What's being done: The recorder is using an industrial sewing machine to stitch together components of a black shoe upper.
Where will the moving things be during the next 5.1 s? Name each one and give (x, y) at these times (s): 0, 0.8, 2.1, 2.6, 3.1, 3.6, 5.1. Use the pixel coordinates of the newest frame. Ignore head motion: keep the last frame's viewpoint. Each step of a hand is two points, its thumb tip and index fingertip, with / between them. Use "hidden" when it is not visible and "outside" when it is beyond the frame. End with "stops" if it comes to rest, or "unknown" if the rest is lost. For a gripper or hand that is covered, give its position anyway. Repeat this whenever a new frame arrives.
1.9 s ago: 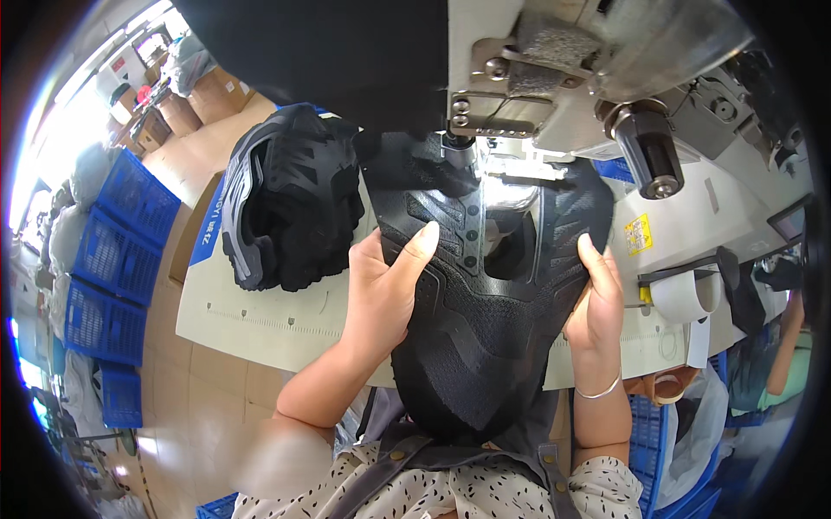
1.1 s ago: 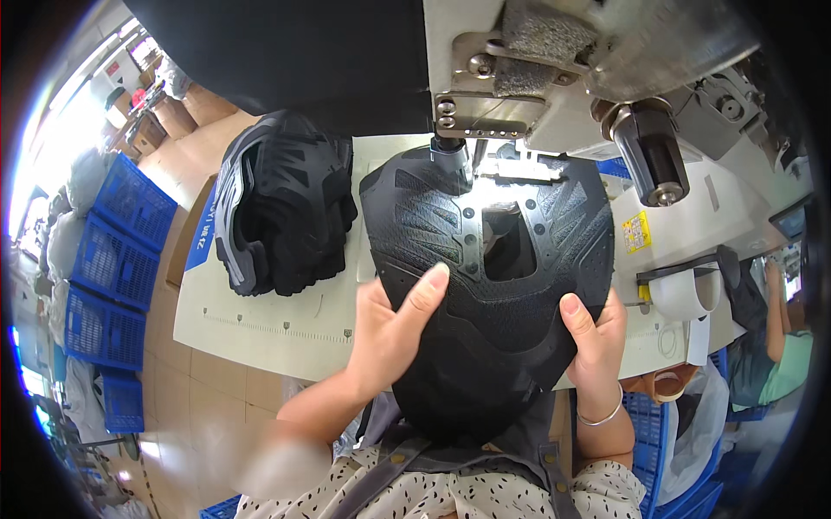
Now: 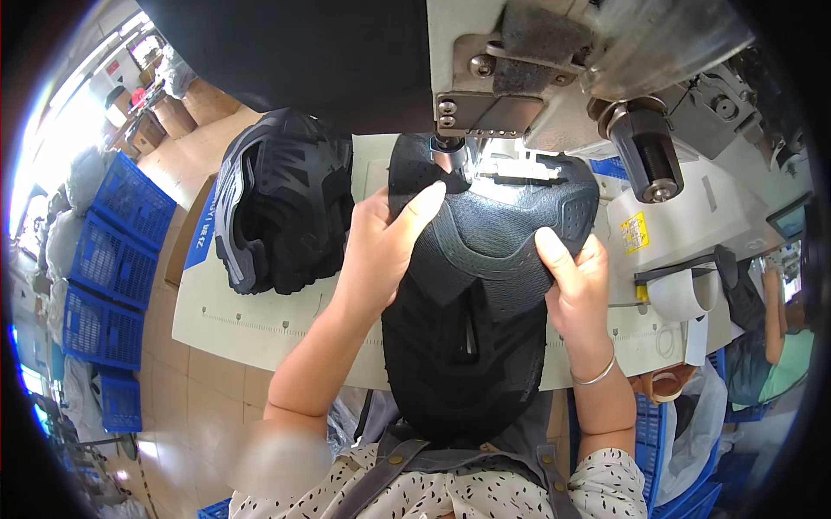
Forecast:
black shoe upper: (491, 223) (488, 229) (488, 234) (491, 232) (485, 235) (486, 233) (483, 262)
left hand: (434, 190)/(447, 188) (456, 267)/(463, 280) (458, 225)/(458, 225) (460, 223)/(454, 215) (453, 216)/(452, 215) (448, 206)/(449, 209) (409, 288)/(418, 294)
right hand: (546, 233)/(536, 220) (492, 276)/(480, 281) (593, 203)/(586, 186) (591, 201)/(584, 184) (591, 219)/(588, 189) (578, 223)/(574, 184) (581, 310)/(585, 286)

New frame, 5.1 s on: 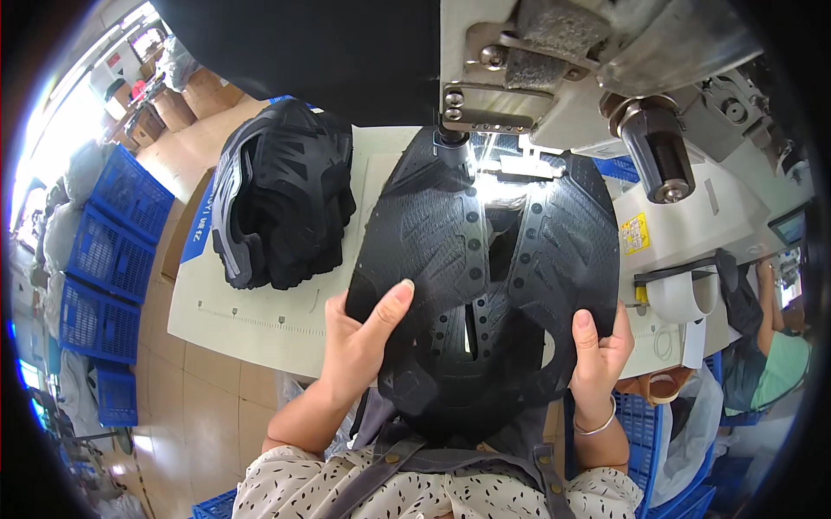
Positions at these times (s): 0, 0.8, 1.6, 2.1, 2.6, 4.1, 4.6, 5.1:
black shoe upper: (483, 259) (488, 194) (311, 163) (279, 179) (286, 187) stops
black shoe upper: (467, 340) (467, 340) (467, 340) (467, 340) (466, 330) (461, 325) (476, 291) (484, 290)
left hand: (408, 285)/(417, 291) (404, 185)/(407, 200) (303, 111)/(294, 83) (220, 187)/(209, 169) (428, 307)/(397, 243) (415, 311)/(435, 297) (431, 248)/(445, 217) (440, 250)/(450, 216)
right hand: (582, 311)/(585, 286) (586, 232)/(577, 215) (570, 141)/(552, 145) (537, 282)/(544, 254) (547, 267)/(548, 255) (551, 296)/(536, 278) (567, 267)/(555, 235) (569, 283)/(572, 240)

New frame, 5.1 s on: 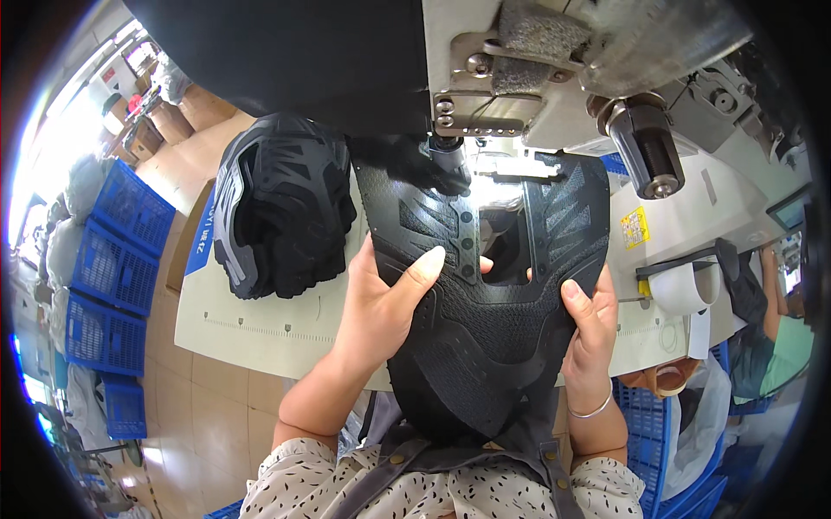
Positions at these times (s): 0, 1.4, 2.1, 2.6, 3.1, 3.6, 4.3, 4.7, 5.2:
black shoe upper: (483, 292) (492, 224) (485, 227) (475, 236) (488, 235) (490, 228) (490, 230) (486, 236) (484, 247)
left hand: (440, 254)/(448, 219) (436, 171)/(445, 172) (454, 273)/(459, 266) (477, 249)/(481, 262) (480, 241)/(475, 244) (485, 235)/(482, 239) (470, 229)/(469, 230) (461, 223)/(468, 260) (490, 296)/(485, 316)
right hand: (569, 280)/(570, 237) (545, 227)/(537, 217) (501, 270)/(489, 277) (590, 288)/(593, 266) (583, 208)/(582, 174) unknown

